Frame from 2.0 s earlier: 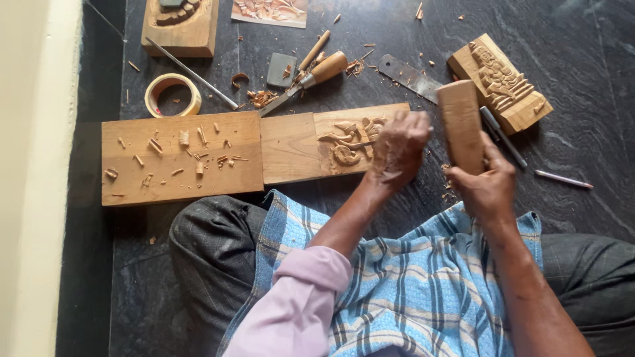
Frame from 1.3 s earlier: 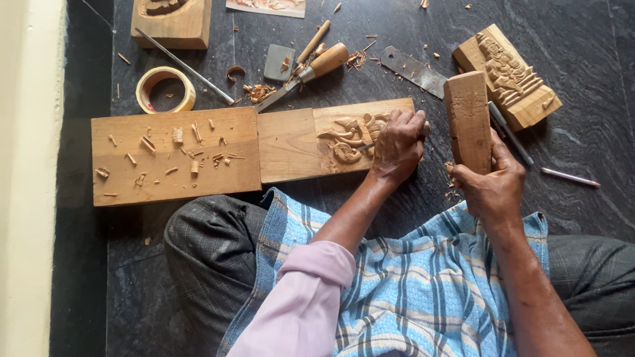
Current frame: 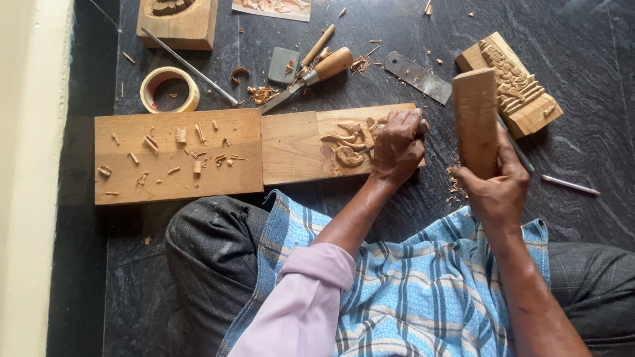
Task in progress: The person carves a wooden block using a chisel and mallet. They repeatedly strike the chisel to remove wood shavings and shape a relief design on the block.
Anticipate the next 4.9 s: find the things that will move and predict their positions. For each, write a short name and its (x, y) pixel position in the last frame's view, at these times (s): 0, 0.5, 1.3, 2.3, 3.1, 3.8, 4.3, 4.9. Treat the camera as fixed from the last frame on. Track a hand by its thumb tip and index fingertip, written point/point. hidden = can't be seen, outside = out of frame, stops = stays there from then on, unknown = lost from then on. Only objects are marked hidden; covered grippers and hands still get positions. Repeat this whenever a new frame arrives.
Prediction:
wooden block mallet: (477, 125) (479, 118) (470, 125) (473, 125) (463, 105) (467, 106) (466, 107) (436, 110)
slim carving chisel with dark handle: (408, 131) (408, 132) (408, 132) (402, 132) (398, 130) (391, 148) (398, 139) (387, 128)
left hand: (417, 128)/(420, 116) (417, 130)/(418, 114) (416, 125)/(423, 126) (414, 127)/(414, 126) (407, 125)/(401, 111) (416, 135)/(418, 141) (414, 128)/(410, 124) (401, 120)/(394, 112)
right hand: (453, 168)/(493, 121) (466, 164)/(496, 114) (464, 169)/(490, 125) (458, 167)/(487, 123) (460, 154)/(479, 104) (462, 154)/(482, 102) (459, 153)/(481, 103) (452, 149)/(459, 97)

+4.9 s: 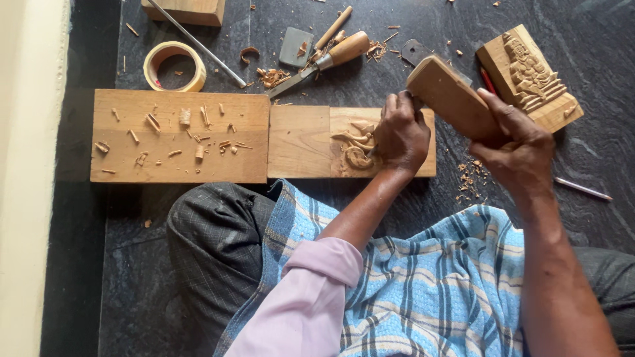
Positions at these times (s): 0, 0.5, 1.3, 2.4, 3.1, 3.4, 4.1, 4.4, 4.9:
wooden block mallet: (457, 101) (456, 102) (474, 114) (489, 137) (479, 138) (476, 138) stops
slim carving chisel with dark handle: (402, 117) (400, 119) (410, 134) (356, 99) (339, 126) (342, 119) (351, 125) (337, 128) (344, 126)
left hand: (417, 110)/(412, 101) (413, 116)/(411, 108) (427, 128)/(422, 130) (385, 98)/(386, 88) (357, 132)/(354, 128) (357, 134)/(354, 127) (361, 135)/(355, 143) (356, 136)/(355, 138) (361, 141)/(362, 138)
right hand: (470, 143)/(483, 89) (470, 143)/(479, 93) (481, 162)/(496, 114) (476, 187)/(504, 143) (467, 192)/(496, 146) (467, 190)/(495, 147) stops

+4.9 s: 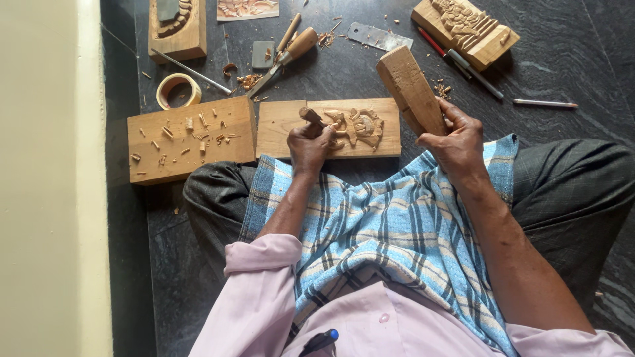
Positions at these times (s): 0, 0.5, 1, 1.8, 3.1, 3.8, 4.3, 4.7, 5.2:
wooden block mallet: (413, 94) (353, 94) (393, 81) (388, 82) (387, 97) (384, 98) (350, 113) (369, 97) (373, 99)
slim carving chisel with dark handle: (314, 119) (328, 127) (318, 124) (327, 120) (313, 112) (315, 116) (324, 132) (307, 118) (316, 119)
left hand: (331, 127)/(332, 125) (332, 128)/(335, 138) (337, 124)/(338, 123) (329, 123)/(333, 134) (330, 119)/(331, 116) (331, 127)/(332, 122) (333, 128)/(337, 139) (322, 124)/(323, 122) (329, 129)/(332, 125)
right hand: (421, 141)/(433, 97) (391, 116)/(380, 83) (411, 117)/(426, 73) (416, 120)/(422, 75) (413, 133)/(413, 88) (410, 133)/(411, 89) (387, 130)/(366, 110) (399, 117)/(393, 86) (408, 131)/(399, 93)

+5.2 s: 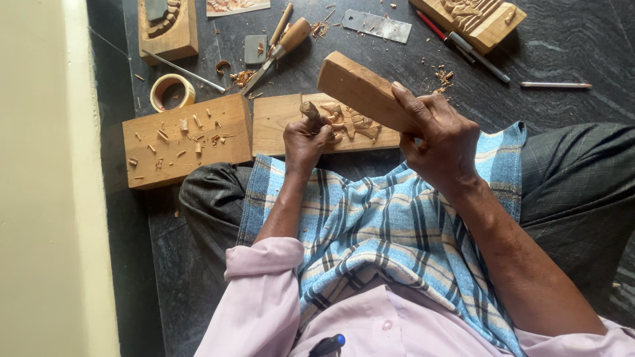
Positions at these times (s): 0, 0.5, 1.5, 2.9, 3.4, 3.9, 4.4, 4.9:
wooden block mallet: (370, 93) (352, 102) (374, 94) (417, 79) (458, 79) (458, 89) (438, 70) (422, 84)
slim carving chisel with dark handle: (314, 116) (327, 125) (317, 118) (300, 103) (376, 115) (370, 121) (378, 116) (378, 116)
left hand: (328, 125)/(331, 121) (332, 122)/(334, 130) (332, 125)/(335, 124) (305, 91)/(295, 70) (402, 110)/(393, 97) (392, 116)/(386, 100) (392, 107)/(391, 106) (391, 109)/(390, 108)
right hand: (409, 125)/(397, 85) (391, 116)/(367, 94) (413, 130)/(401, 88) (415, 128)/(436, 78) (444, 121)/(466, 86) (446, 134)/(466, 104) (430, 118)/(448, 57) (426, 130)/(440, 71)

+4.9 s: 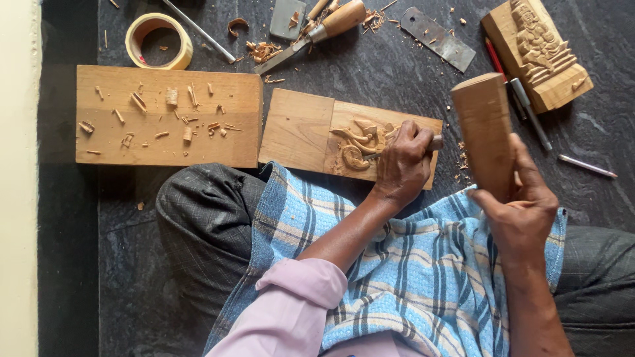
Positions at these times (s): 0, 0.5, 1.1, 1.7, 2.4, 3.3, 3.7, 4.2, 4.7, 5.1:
wooden block mallet: (486, 141) (488, 153) (493, 152) (492, 199) (500, 203) (462, 219) (460, 208) (481, 204) (469, 201) (465, 186)
slim carving chisel with dark handle: (412, 147) (410, 157) (409, 160) (406, 162) (409, 164) (404, 162) (407, 151) (409, 150) (411, 154) (404, 140)
left hand: (429, 145)/(429, 144) (428, 154)/(427, 158) (434, 162)/(429, 163) (432, 176)/(433, 168) (433, 176)/(432, 168) (430, 174)/(429, 166) (426, 151)/(426, 148) (447, 148)/(433, 147) (428, 158)/(430, 152) (428, 135)/(428, 137)
right hand: (470, 192)/(513, 137) (467, 198)/(502, 145) (471, 198)/(512, 148) (461, 231)/(500, 193) (465, 231)/(503, 197) (436, 236)/(459, 211) (434, 229)/(468, 195) (454, 230)/(492, 194) (437, 227)/(487, 197) (435, 224)/(489, 191)

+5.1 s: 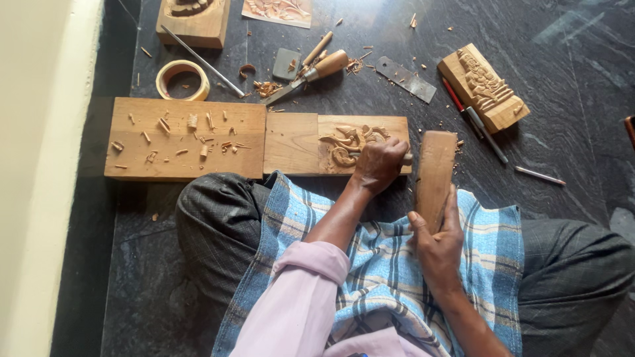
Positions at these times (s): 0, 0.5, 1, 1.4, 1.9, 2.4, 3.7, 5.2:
wooden block mallet: (434, 183) (451, 176) (484, 124) (436, 131) (432, 137) (435, 135) (435, 142) (439, 109)
slim carving chisel with dark handle: (382, 156) (396, 148) (398, 142) (394, 140) (390, 143) (386, 146) (391, 151) (391, 138)
left hand: (401, 150)/(401, 152) (425, 144)/(412, 144) (420, 131)/(406, 142) (407, 134)/(405, 135) (403, 135)/(402, 138) (400, 136)/(401, 139) (401, 144)/(401, 144) (402, 132)/(398, 131)
right hand: (413, 216)/(453, 187) (435, 200)/(468, 172) (470, 170)/(500, 129) (432, 173)/(456, 125) (430, 175)/(450, 125) (429, 173)/(455, 128) (428, 179)/(454, 135) (435, 145)/(454, 103)

